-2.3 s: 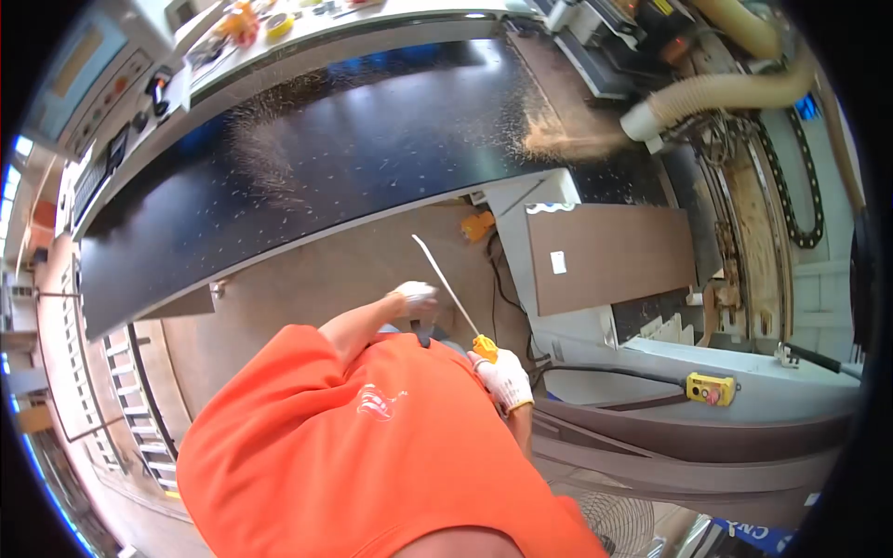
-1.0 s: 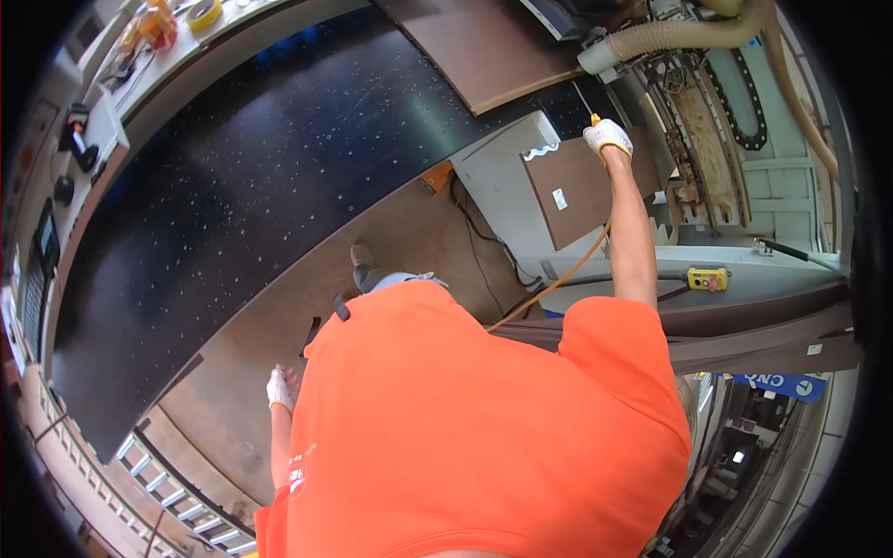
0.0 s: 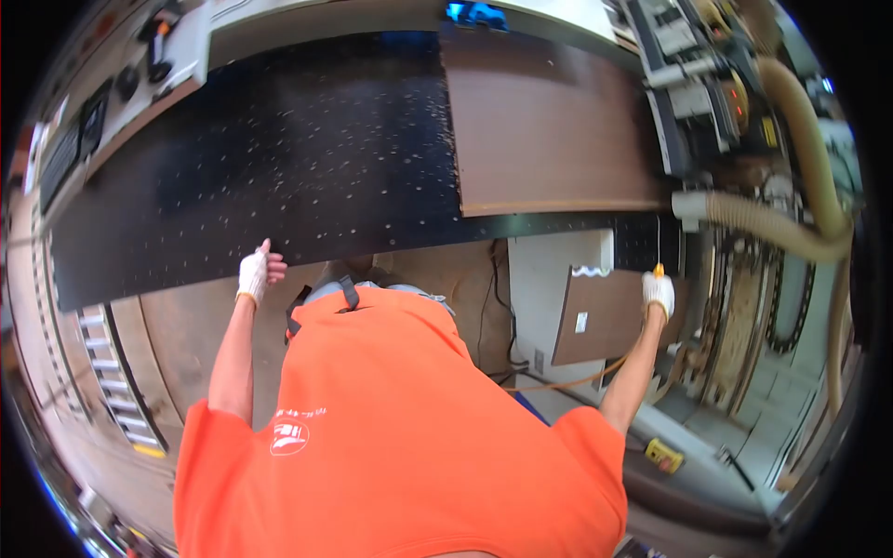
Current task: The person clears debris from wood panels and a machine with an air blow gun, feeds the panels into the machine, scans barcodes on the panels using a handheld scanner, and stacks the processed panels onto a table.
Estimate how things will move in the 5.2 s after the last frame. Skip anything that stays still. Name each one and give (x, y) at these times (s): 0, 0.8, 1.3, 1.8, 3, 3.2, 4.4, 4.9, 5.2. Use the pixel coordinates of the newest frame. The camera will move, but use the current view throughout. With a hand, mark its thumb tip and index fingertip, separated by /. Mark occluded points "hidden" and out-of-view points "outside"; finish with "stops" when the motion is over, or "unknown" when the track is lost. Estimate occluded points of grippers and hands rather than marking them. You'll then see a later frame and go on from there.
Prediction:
yellow air blow gun with long nozzle: (659, 268) (404, 178) (388, 310) (527, 287) (553, 280) (527, 249) (428, 318) (461, 313) (472, 311)
long brown wood panel with groove: (551, 128) (551, 128) (551, 128) (551, 128) (358, 154) (345, 144) (229, 170) stops
left hand: (265, 237)/(278, 258) (236, 251)/(245, 269) (207, 256)/(215, 276) (209, 255)/(216, 277) (253, 240)/(253, 215) (250, 242)/(251, 217) (199, 237)/(195, 219) (203, 237)/(197, 218) (228, 242)/(220, 209)
right hand: (650, 275)/(655, 282) (395, 208)/(432, 197) (380, 330)/(410, 337) (516, 305)/(538, 311) (536, 289)/(543, 314) (515, 255)/(530, 273) (412, 335)/(433, 351) (445, 326)/(460, 345) (457, 318)/(473, 336)

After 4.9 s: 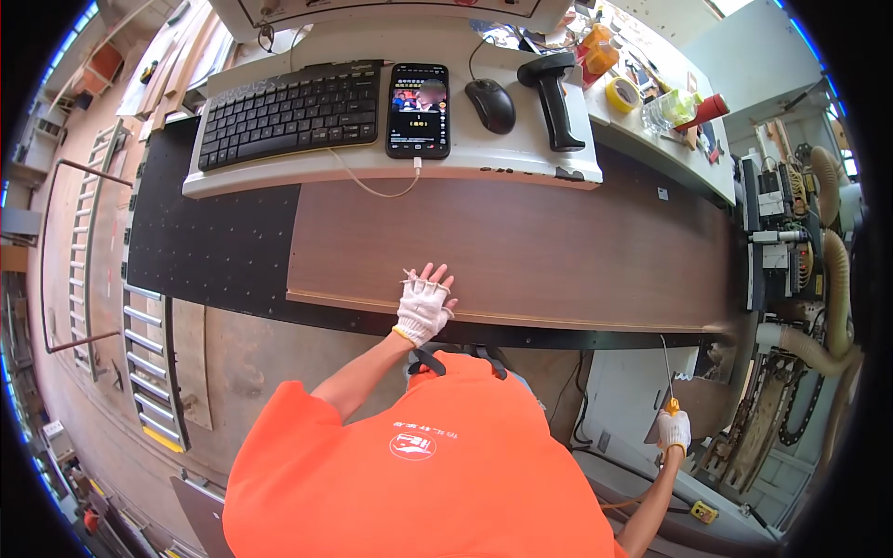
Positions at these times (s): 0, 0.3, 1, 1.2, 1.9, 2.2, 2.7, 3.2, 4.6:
yellow air blow gun with long nozzle: (673, 403) (676, 402) (695, 412) (703, 418) (626, 428) (641, 400) (687, 384) (589, 419) (684, 469)
long brown wood panel with groove: (516, 251) (515, 251) (630, 287) (651, 297) (648, 283) (639, 285) (537, 290) (419, 271) (734, 390)
left hand: (454, 302)/(451, 279) (498, 319)/(495, 284) (523, 336)/(540, 302) (526, 333)/(543, 295) (521, 333)/(528, 287) (491, 346)/(498, 297) (410, 368)/(410, 318) (324, 361)/(312, 310) (642, 375)/(645, 370)
right hand: (664, 411)/(665, 423) (670, 406)/(670, 417) (693, 415)/(691, 425) (696, 417)/(693, 429) (625, 437)/(627, 440) (638, 397)/(634, 406) (681, 385)/(678, 397) (580, 435)/(580, 434) (691, 463)/(686, 467)

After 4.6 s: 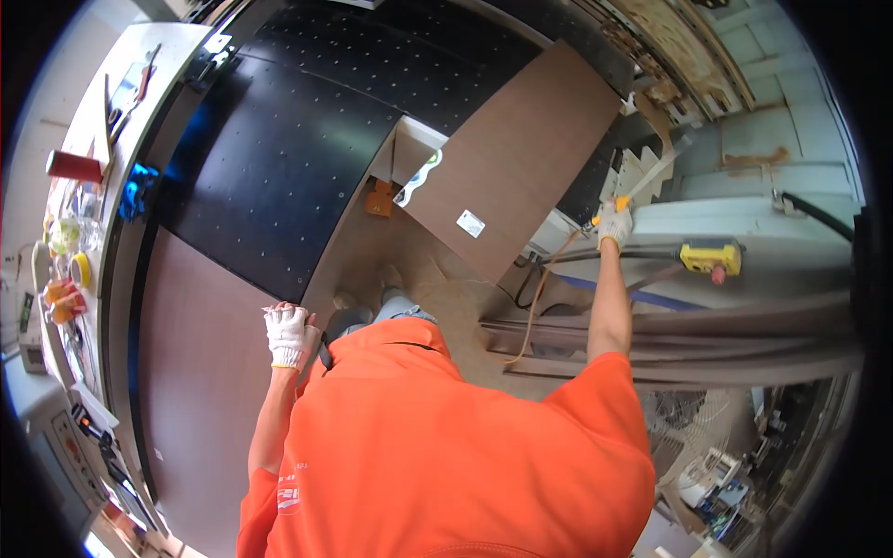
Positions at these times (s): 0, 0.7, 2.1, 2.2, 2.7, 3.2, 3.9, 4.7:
yellow air blow gun with long nozzle: (621, 204) (591, 239) (591, 239) (591, 239) (591, 239) hidden hidden hidden
long brown wood panel with groove: (202, 391) (184, 433) (216, 437) (216, 437) (216, 437) (216, 437) (216, 437) (203, 479)
short brown wood panel: (513, 156) (488, 134) (160, 186) (161, 187) (158, 180) (156, 191) (162, 309) hidden
left hand: (312, 321)/(305, 318) (286, 385)/(280, 389) (174, 280)/(154, 276) (170, 278)/(151, 277) (173, 263)/(156, 261) (167, 266)/(156, 269) (343, 489)/(348, 489) (351, 545)/(355, 541)
right hand: (612, 198)/(616, 204) (507, 167)/(511, 188) (225, 146)/(254, 110) (225, 139)/(256, 107) (246, 101)/(274, 82) (243, 99)/(272, 82) (206, 325)/(209, 298) (242, 512)/(258, 509)

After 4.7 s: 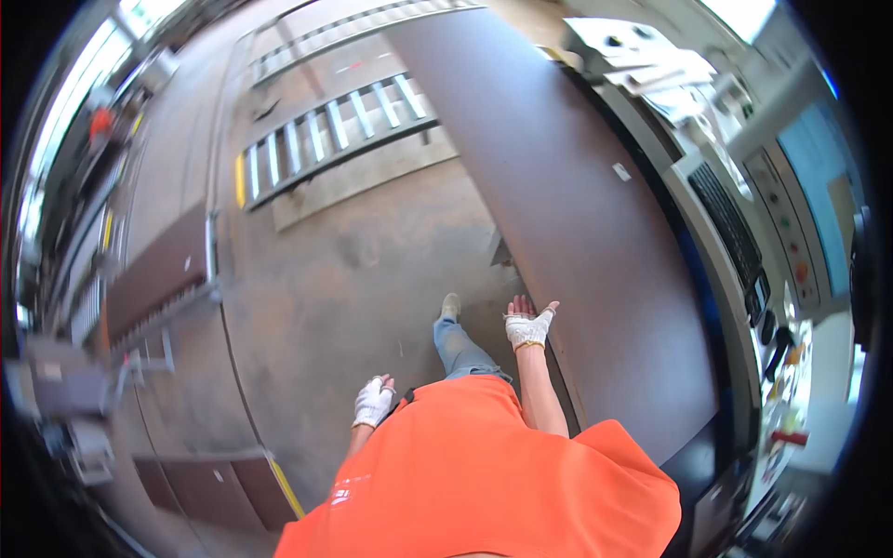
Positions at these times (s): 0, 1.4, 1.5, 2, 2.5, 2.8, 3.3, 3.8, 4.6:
long brown wood panel with groove: (572, 209) (360, 340) (332, 362) (252, 441) (197, 476) (194, 481) (188, 492) (209, 469) (202, 479)
left hand: (390, 379)/(385, 378) (478, 271)/(495, 263) (426, 318)/(447, 309) (250, 508)/(270, 506) (199, 543)/(213, 541) (212, 548)/(221, 546) (199, 544)/(207, 545) (226, 482)/(234, 472) (198, 479)/(203, 472)
right hand: (561, 301)/(529, 298) (244, 336)/(251, 319) (216, 351)/(226, 331) (168, 406)/(184, 398) (143, 456)/(153, 452) (141, 462)/(152, 457) (148, 472)/(154, 464) (177, 461)/(175, 453) (168, 464)/(166, 459)

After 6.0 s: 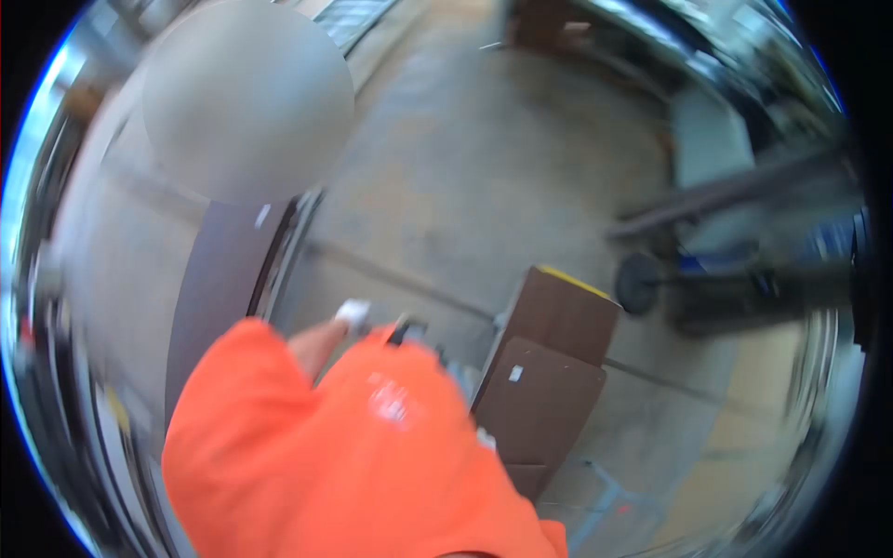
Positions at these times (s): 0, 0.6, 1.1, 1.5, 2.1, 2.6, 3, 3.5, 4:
long plain brown wood panel: (220, 286) (220, 286) (220, 286) (220, 286) (256, 253) (260, 259) (227, 219) (229, 151) (344, 63)
left hand: (367, 322)/(365, 320) (325, 351)/(334, 357) (315, 244)/(323, 249) (261, 223)/(268, 219) (274, 223)/(283, 222) (284, 246)/(289, 238) (272, 187)/(282, 180) (240, 197)/(251, 181) (275, 143)/(294, 145)
right hand: (478, 425)/(480, 435) (414, 201)/(419, 214) (358, 143)/(364, 145) (283, 133)/(292, 127) (229, 193)/(217, 186) (227, 197)/(225, 187) (205, 147)/(214, 143) (251, 44)/(261, 40) outside

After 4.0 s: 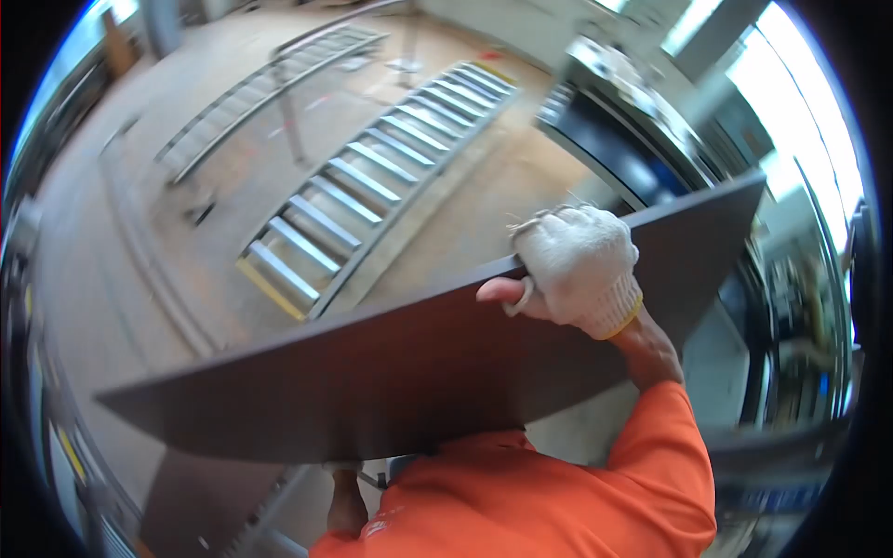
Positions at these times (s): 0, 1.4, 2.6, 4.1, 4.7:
long plain brown wood panel: (433, 363) (628, 191) (628, 247) (630, 231) (629, 247)
black handheld barcode scanner: hidden (743, 181) (759, 215) (743, 276) (742, 276)
left hand: (321, 442)/(342, 436) (613, 205)/(598, 207) (629, 190)/(619, 203) (642, 203)/(630, 214) (654, 216)/(642, 227)
right hand: (484, 287)/(540, 249) (676, 175)/(676, 182) (750, 226)/(755, 227) (734, 284)/(733, 287) (735, 284)/(735, 289)

